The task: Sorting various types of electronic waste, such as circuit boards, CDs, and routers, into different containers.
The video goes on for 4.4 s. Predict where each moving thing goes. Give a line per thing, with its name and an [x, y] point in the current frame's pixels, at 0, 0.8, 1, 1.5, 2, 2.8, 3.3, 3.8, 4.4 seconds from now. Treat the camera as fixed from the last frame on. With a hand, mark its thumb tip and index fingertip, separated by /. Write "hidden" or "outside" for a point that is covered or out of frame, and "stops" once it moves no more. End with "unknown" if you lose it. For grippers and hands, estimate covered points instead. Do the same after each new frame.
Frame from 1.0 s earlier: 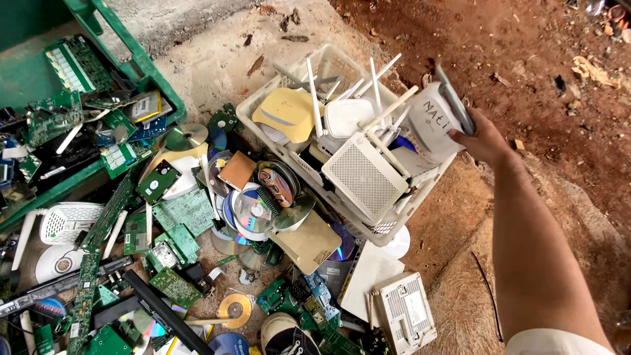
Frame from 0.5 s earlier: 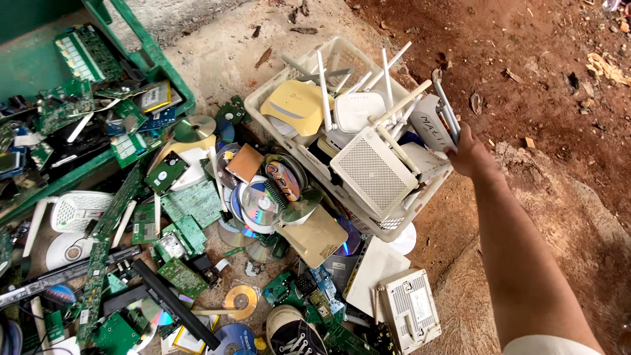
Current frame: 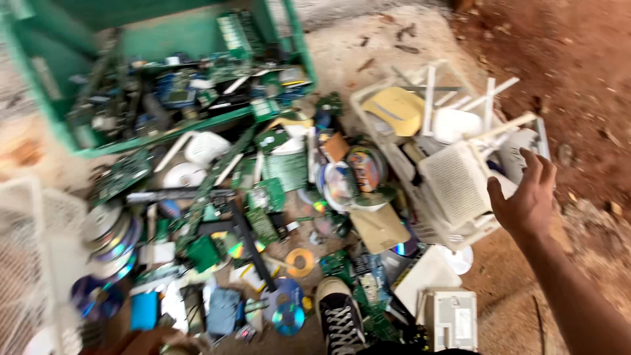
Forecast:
long black laptop battery: [252, 247] [252, 247] [252, 247] [245, 243] [214, 250] outside outside outside outside
right hand: [491, 182]/[523, 153] [273, 313]/[266, 302] [268, 310]/[270, 299] [245, 292]/[252, 260] [228, 282]/[236, 280] outside outside outside outside

